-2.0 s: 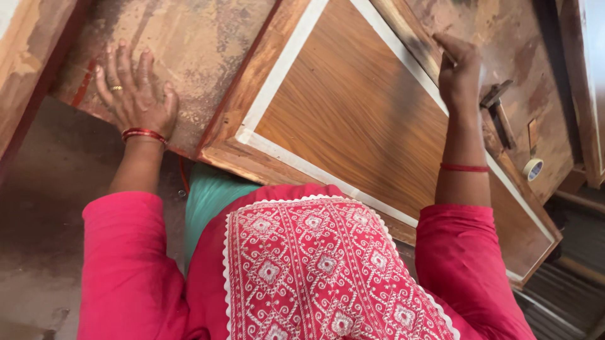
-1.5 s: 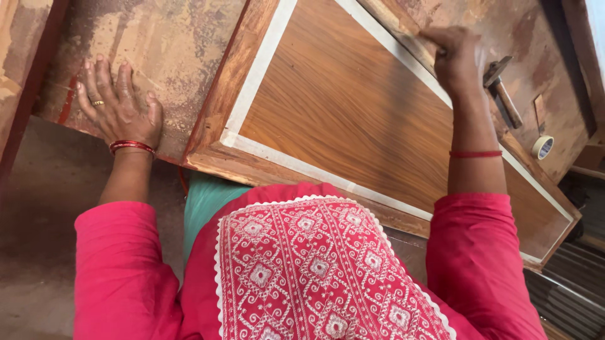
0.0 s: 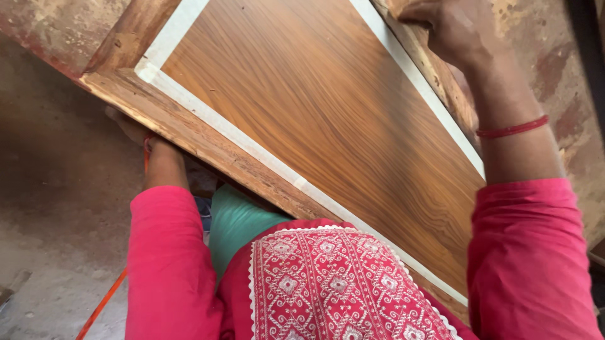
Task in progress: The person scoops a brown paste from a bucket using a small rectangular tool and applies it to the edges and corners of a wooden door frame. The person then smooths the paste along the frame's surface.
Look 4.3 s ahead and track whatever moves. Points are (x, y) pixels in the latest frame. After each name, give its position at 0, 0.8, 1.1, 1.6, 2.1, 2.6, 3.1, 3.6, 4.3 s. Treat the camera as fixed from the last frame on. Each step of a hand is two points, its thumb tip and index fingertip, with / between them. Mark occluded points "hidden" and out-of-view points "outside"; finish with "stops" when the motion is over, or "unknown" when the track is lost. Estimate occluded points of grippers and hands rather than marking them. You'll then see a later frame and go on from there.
small flat brown rectangular tool: (405, 13) (456, 115) (463, 123) (461, 110) (507, 156) (486, 146) (502, 146) (504, 164) (514, 180)
right hand: (429, 18)/(404, 16) (467, 125)/(462, 104) (483, 124)/(471, 111) (473, 123)/(465, 118) (509, 160)/(504, 143) (496, 160)/(493, 143) (513, 153)/(505, 144) (519, 167)/(501, 160) (514, 180)/(514, 168)

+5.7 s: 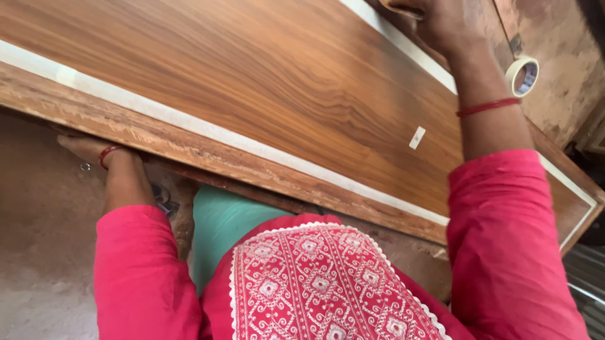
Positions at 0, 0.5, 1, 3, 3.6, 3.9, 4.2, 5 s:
small flat brown rectangular tool: (402, 8) (479, 58) (465, 80) (442, 35) (438, 32) (437, 31) (470, 42) (447, 21)
left hand: (61, 139)/(76, 118) (74, 145)/(90, 120) (167, 165)/(170, 156) (177, 167)/(179, 161) (180, 168)/(184, 160) stops
right hand: (421, 17)/(394, 2) (484, 66)/(475, 57) (477, 87)/(469, 69) (447, 35)/(432, 28) unknown

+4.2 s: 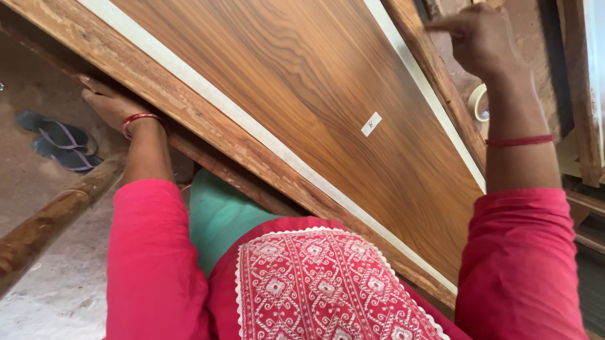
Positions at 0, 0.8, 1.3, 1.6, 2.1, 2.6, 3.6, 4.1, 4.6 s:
small flat brown rectangular tool: (442, 30) (425, 10) (483, 112) (497, 129) (478, 152) (483, 136) (490, 148) (494, 154) (512, 178)
left hand: (80, 75)/(98, 74) (84, 81)/(97, 79) (110, 127)/(116, 107) (192, 162)/(191, 152) (196, 168)/(193, 159) (193, 167)/(189, 159) (177, 160)/(178, 149) (194, 165)/(195, 158) (176, 156)/(178, 142)
right hand: (459, 28)/(433, 29) (444, 5)/(441, 12) (481, 124)/(484, 105) (492, 139)/(494, 123) (485, 159)/(483, 145) (502, 149)/(487, 137) unknown

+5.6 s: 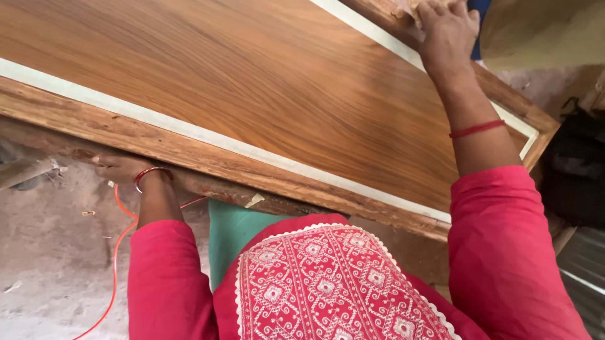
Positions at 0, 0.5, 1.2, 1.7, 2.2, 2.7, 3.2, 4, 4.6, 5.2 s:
small flat brown rectangular tool: (412, 11) (419, 37) (424, 40) (495, 82) (489, 83) (478, 86) (494, 94) (518, 105) (526, 117) (540, 105)
left hand: (92, 158)/(99, 153) (94, 159)/(103, 156) (89, 157)/(99, 154) (141, 195)/(147, 178) (203, 192)/(203, 187) (205, 193)/(203, 186) (203, 190)/(204, 184) (211, 203)/(210, 189) (250, 212)/(248, 202) (250, 209)/(244, 206)
right hand: (429, 29)/(419, 13) (423, 44)/(417, 39) (425, 48)/(425, 44) (499, 82)/(484, 72) (506, 91)/(490, 80) (488, 88)/(480, 83) unknown

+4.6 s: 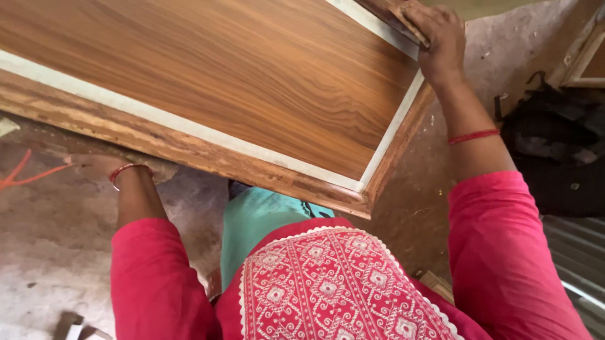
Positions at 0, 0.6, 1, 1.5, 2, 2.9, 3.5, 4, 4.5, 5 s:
small flat brown rectangular tool: (410, 25) (423, 4) (433, 28) (418, 23) (421, 22) (444, 19) (440, 33) (469, 27) (436, 37) (446, 14)
left hand: (65, 158)/(84, 151) (67, 154)/(80, 156) (64, 154)/(76, 157) (66, 156)/(76, 159) (60, 156)/(74, 155) (61, 159)/(76, 156) (64, 154)/(79, 155) (141, 226)/(152, 203) (268, 273)/(277, 260) (291, 265)/(299, 246)
right hand: (428, 34)/(411, 9) (441, 16)/outside (450, 27)/(429, 28) (435, 31)/(418, 25) (437, 29)/(425, 24) (454, 23)/(434, 11) (442, 32)/(432, 23) (470, 29)/(454, 29) (454, 44)/(434, 29) (448, 17)/(442, 8)

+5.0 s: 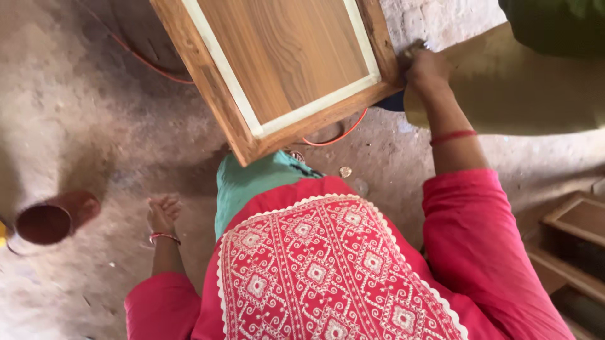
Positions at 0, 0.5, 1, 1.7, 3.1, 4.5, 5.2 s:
small flat brown rectangular tool: (408, 62) (392, 71) (386, 64) (395, 69) (404, 67) (388, 103) (414, 90)
left hand: (144, 193)/(170, 189) (191, 225)/(209, 220) (190, 228)/(206, 222) (195, 220)/(211, 216) (205, 225)/(220, 221) (199, 216)/(214, 214) (171, 208)/(187, 208)
right hand: (408, 64)/(408, 57) (401, 72)/(395, 69) (401, 71)/(386, 57) (405, 72)/(400, 70) (417, 71)/(404, 57) (402, 110)/(390, 99) (416, 94)/(404, 84)

